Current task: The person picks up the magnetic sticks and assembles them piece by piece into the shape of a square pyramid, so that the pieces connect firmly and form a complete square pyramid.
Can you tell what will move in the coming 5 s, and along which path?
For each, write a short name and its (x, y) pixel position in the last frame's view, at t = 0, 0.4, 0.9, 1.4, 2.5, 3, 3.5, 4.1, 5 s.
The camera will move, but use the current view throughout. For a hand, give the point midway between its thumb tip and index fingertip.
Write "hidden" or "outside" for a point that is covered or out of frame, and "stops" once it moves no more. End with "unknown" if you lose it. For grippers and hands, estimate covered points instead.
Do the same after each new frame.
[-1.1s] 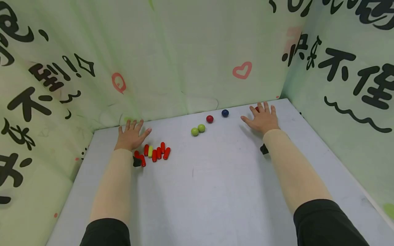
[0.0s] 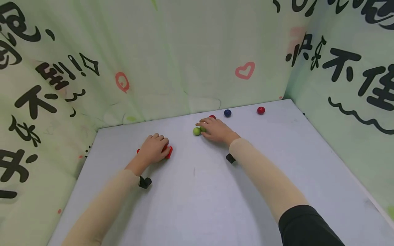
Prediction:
green magnetic ball: (197, 131) (197, 134) (199, 140) (205, 153) (215, 167) stops
red magnetic stick: (169, 152) (171, 154) (176, 157) (179, 160) (200, 169) stops
left hand: (173, 146) (179, 151) (183, 158) (186, 161) (203, 169) (206, 168) (207, 169) (208, 151) (206, 140)
right hand: (205, 129) (204, 133) (203, 141) (209, 153) (218, 168) (217, 169) (213, 168) stops

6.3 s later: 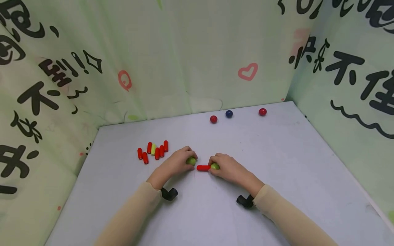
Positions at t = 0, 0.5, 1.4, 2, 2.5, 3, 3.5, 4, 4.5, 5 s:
green magnetic ball: (215, 167) (215, 167) (215, 167) (215, 172) (214, 176) (214, 176) (213, 176) (212, 177) (214, 177) (218, 176)
green magnetic ball: (192, 161) (191, 165) (193, 167) (193, 164) (196, 162) (201, 158) (202, 157) (202, 157) (205, 156) (209, 155)
red magnetic stick: (203, 168) (203, 168) (204, 168) (202, 166) (203, 165) (206, 164) (206, 164) (206, 166) (210, 167) (213, 167)
red magnetic stick: (166, 146) (166, 146) (166, 146) (166, 146) (168, 146) (170, 146) (180, 153) (191, 156) (197, 157) (200, 156)
left hand: (201, 163) (201, 165) (203, 168) (198, 160) (177, 142) (178, 145) (187, 152) (199, 155) (203, 155) (207, 155)
right hand: (215, 168) (215, 168) (215, 168) (207, 163) (206, 160) (209, 158) (210, 157) (209, 157) (211, 156) (211, 154)

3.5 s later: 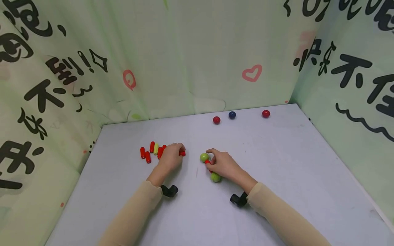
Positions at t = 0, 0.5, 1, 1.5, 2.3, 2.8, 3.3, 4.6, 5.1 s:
green magnetic ball: (204, 158) (205, 158) (208, 157) (211, 156) stops
red magnetic ball: (216, 120) (216, 120) (216, 120) (216, 120) (216, 120) (216, 120) (216, 120) (190, 144) (187, 155)
red magnetic stick: (209, 165) (209, 167) (212, 168) stops
red magnetic stick: (182, 153) (193, 156) (200, 157) stops
left hand: (189, 153) (201, 155) (206, 156) (209, 155) (209, 155) (211, 145) (218, 128) (198, 145) (196, 156)

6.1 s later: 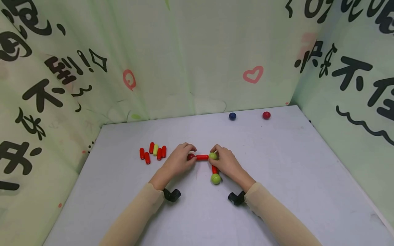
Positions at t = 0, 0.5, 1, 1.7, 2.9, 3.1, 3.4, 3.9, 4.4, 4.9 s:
green magnetic ball: (215, 178) (216, 179) (215, 180) (215, 180) (220, 180) (220, 181) (220, 181) (220, 181) (221, 176) (220, 163)
green magnetic ball: (213, 156) (212, 156) hidden hidden hidden (218, 159) (218, 159) (218, 158) (214, 155) (203, 149)
red magnetic stick: (214, 169) (214, 169) (215, 170) (217, 170) (219, 170) (219, 168) (219, 168) (219, 168) (218, 165) (212, 156)
red magnetic stick: (202, 157) (201, 158) (201, 157) (206, 155) (205, 158) (207, 158) (209, 159) (210, 159) (207, 156) (198, 154)
red magnetic stick: (164, 152) (164, 152) (171, 155) (180, 159) (193, 169) (194, 170) (194, 170) (193, 171) stops
left hand: (201, 155) (200, 155) (175, 147) (189, 158) (198, 157) (200, 154) (212, 155) (216, 156) (212, 155) (204, 153)
right hand: (214, 155) (213, 155) (206, 156) (210, 155) (209, 155) (214, 150) (227, 142) (249, 130) (261, 118) (268, 118)

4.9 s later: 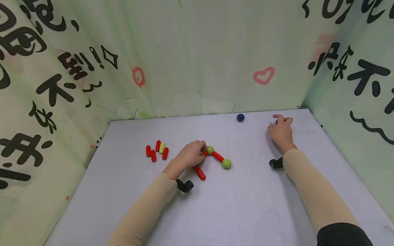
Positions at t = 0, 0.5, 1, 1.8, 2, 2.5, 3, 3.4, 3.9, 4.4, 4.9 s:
green magnetic ball: (227, 164) (222, 157) (222, 157) (220, 155) (219, 154) (218, 152) (218, 153) (218, 152) (222, 153) (218, 174) (203, 183)
green magnetic ball: (209, 150) (202, 153) (200, 153) (198, 155) (198, 154) (196, 154) (196, 154) (196, 153) (200, 148) (211, 155) (216, 161)
red magnetic ball: hidden (195, 173) hidden hidden hidden hidden hidden hidden hidden (190, 158) (204, 153)
red magnetic ball: (277, 122) (280, 124) (272, 132) (249, 152) (242, 159) (225, 170) (220, 172) (219, 176) (213, 177) (190, 180) (188, 172)
red magnetic stick: (218, 156) (211, 155) (211, 155) (209, 154) (209, 154) (207, 153) (207, 153) (207, 152) (210, 151) (214, 163) (213, 169)
red magnetic stick: (204, 154) (199, 160) (198, 160) (198, 160) (198, 160) (197, 160) (197, 159) (197, 158) (199, 157) (201, 156) (212, 159)
red magnetic stick: (200, 173) (206, 178) (207, 178) (209, 177) (209, 176) (209, 174) (209, 174) (208, 174) (203, 172) (190, 168) (197, 157)
left hand: (210, 154) (207, 159) (210, 175) (211, 177) (211, 176) (211, 175) (211, 175) (209, 174) (205, 167) (194, 157) (201, 155)
right hand: (277, 120) (285, 123) (273, 132) (249, 152) (242, 159) (227, 170) (222, 169) (223, 168) (221, 149) (221, 162) (212, 175)

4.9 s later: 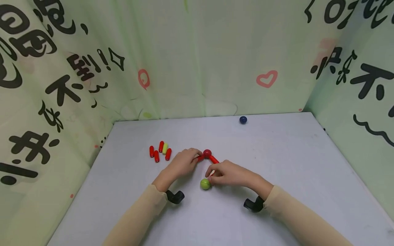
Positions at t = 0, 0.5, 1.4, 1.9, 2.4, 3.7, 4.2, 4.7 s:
green magnetic ball: (205, 184) (205, 184) (202, 180) (201, 179) stops
green magnetic ball: (218, 162) (223, 169) (226, 177) (225, 177) (224, 177) stops
red magnetic ball: (207, 154) (207, 154) (220, 156) (220, 155) (221, 156) hidden (221, 157) (221, 157)
red magnetic ball: (191, 172) (189, 164) (199, 156) stops
red magnetic stick: (215, 171) (214, 177) (214, 179) (212, 178) stops
red magnetic stick: (214, 161) (214, 161) (223, 165) stops
red magnetic stick: (200, 158) (198, 159) (210, 156) stops
red magnetic stick: (168, 154) (170, 154) (172, 154) (192, 165) (198, 166) stops
left hand: (204, 156) (180, 150) (179, 156) (197, 161) (204, 164) (203, 163) (173, 152) (161, 151)
right hand: (214, 176) (218, 155) (225, 157) (225, 157) (225, 157) (213, 153) (229, 158) (227, 158)

